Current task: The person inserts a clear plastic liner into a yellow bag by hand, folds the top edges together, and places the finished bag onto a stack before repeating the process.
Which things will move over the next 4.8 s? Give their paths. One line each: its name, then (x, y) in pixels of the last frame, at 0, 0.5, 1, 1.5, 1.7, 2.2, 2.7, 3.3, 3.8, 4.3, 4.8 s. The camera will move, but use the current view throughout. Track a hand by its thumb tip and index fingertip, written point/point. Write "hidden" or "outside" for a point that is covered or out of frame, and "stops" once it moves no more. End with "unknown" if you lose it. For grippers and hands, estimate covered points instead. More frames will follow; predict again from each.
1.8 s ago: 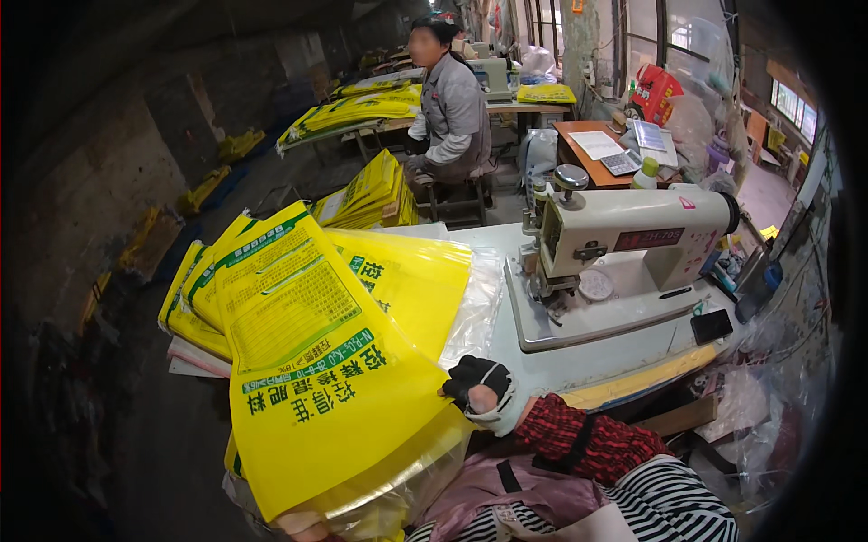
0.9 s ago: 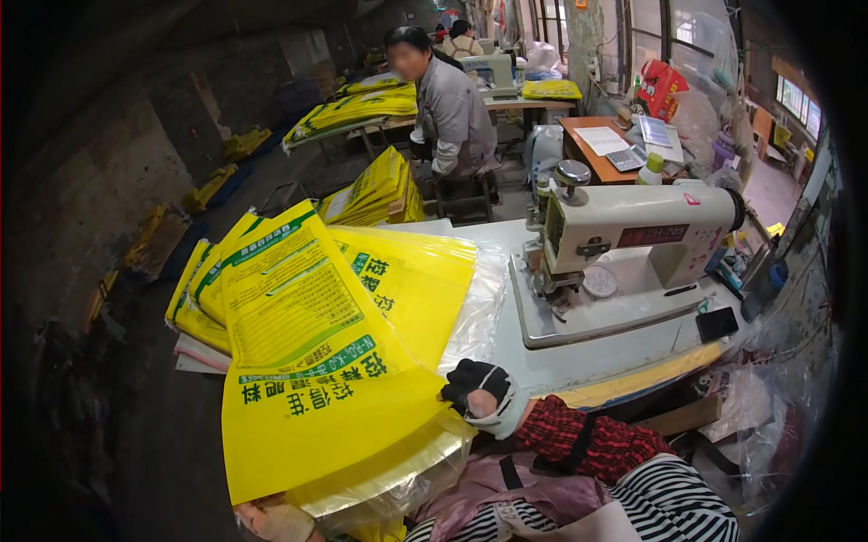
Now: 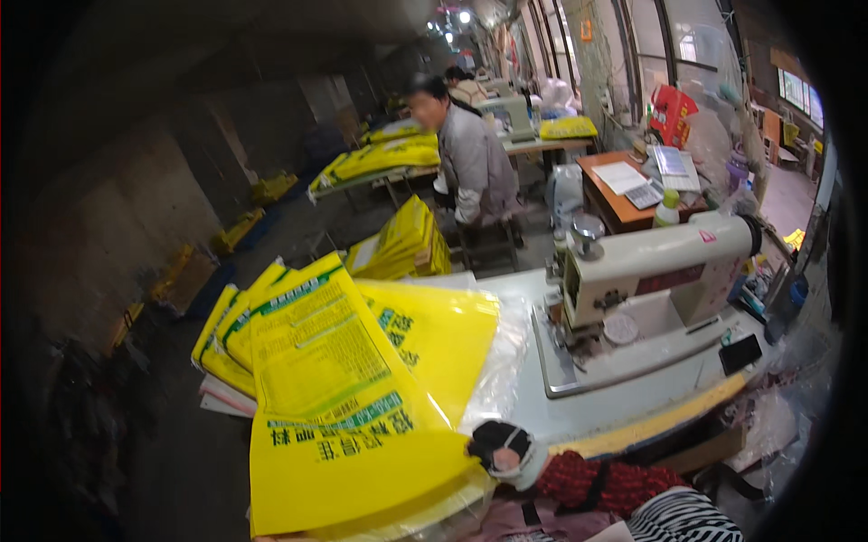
yellow printed woven bag: (336, 400) (343, 371) (344, 376) (333, 388) (332, 393) (334, 403) (338, 415) (348, 411) (346, 411) (346, 413) (334, 415)
clear plastic liner: (427, 518) hidden hidden hidden (439, 500) (429, 515) (419, 529) (431, 532) (435, 518) (424, 525) (420, 539)
left hand: (268, 523)/(273, 518) (274, 495)/(272, 491) (271, 487)/(267, 481) (272, 509)/(267, 501) (271, 514)/(265, 506) (262, 536)/(253, 528) (265, 538)/(266, 528) (243, 446)/(215, 391) (436, 510)/(431, 497) (428, 530)/(422, 513) (356, 515)/(342, 503)
right hand: (476, 457)/(470, 450) (477, 464)/(468, 461) (466, 469)/(462, 467) (474, 469)/(458, 464) (476, 471)/(461, 463) (474, 477)/(465, 470) (475, 484)/(466, 477) (479, 457)/(474, 449) (462, 452)/(458, 447) (462, 455)/(468, 450) (470, 476)/(464, 466)

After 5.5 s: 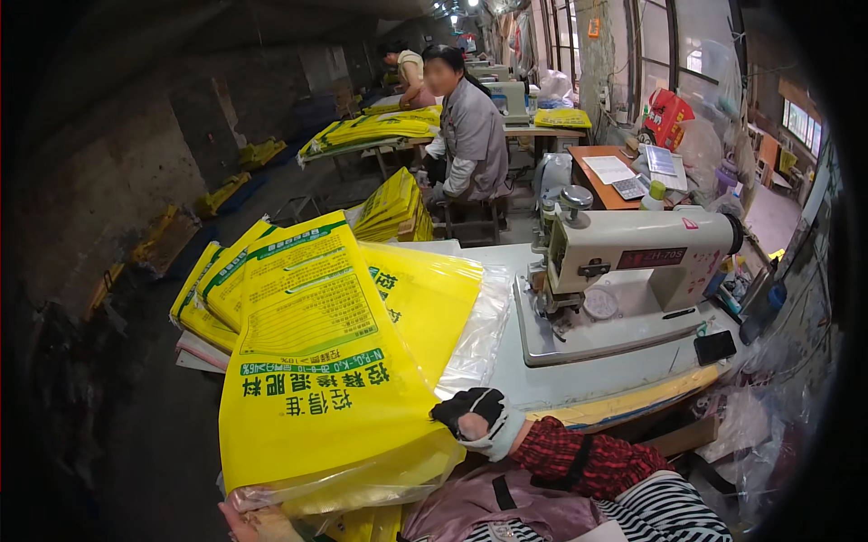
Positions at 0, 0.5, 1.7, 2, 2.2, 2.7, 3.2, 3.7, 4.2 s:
yellow printed woven bag: (315, 350) (321, 351) (327, 351) (328, 351) (329, 350) (329, 352) (332, 359) (331, 356) (429, 337)
clear plastic liner: (355, 485) (381, 489) (378, 486) (381, 486) (386, 490) (382, 489) (375, 499) (387, 494) (528, 385)
left hand: (257, 498)/(251, 485) (248, 492)/(228, 473) (262, 487)/(237, 478) (269, 484)/(243, 473) (275, 476)/(250, 462) (255, 493)/(247, 486) (249, 487)/(239, 476) (204, 432)/(222, 418) (510, 297)/(508, 294)
right hand: (444, 423)/(436, 412) (455, 426)/(445, 416) (462, 430)/(449, 422) (464, 430)/(451, 422) (465, 430)/(451, 422) (465, 432)/(452, 425) (468, 439)/(455, 431) (452, 452)/(444, 442) (549, 457)/(539, 442)

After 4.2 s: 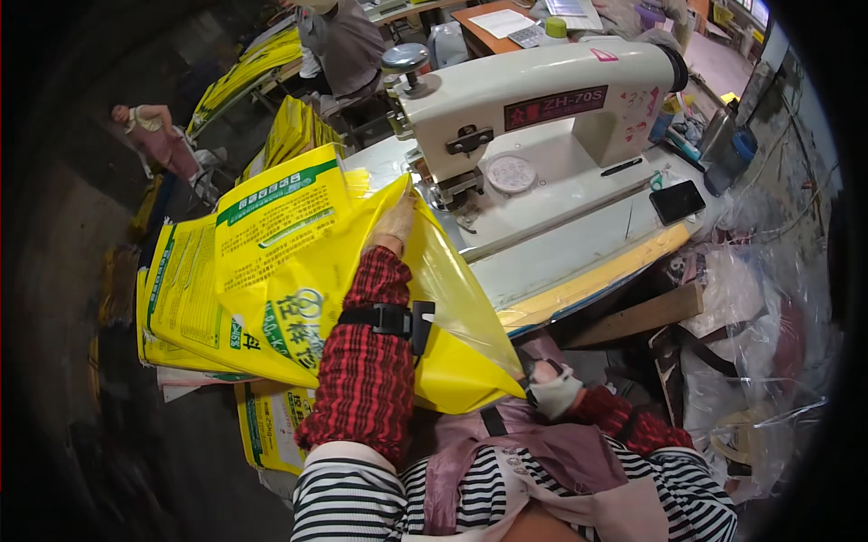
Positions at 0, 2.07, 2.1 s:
yellow printed woven bag: (325, 278) (327, 244) (331, 249)
clear plastic liner: (454, 291) (446, 258) (458, 275)
left hand: (406, 195)/(406, 193) (443, 347)/(437, 334) (441, 353)/(437, 341)
right hand: (502, 371)/(487, 355) (466, 289)/(466, 286) (466, 290)/(465, 281)

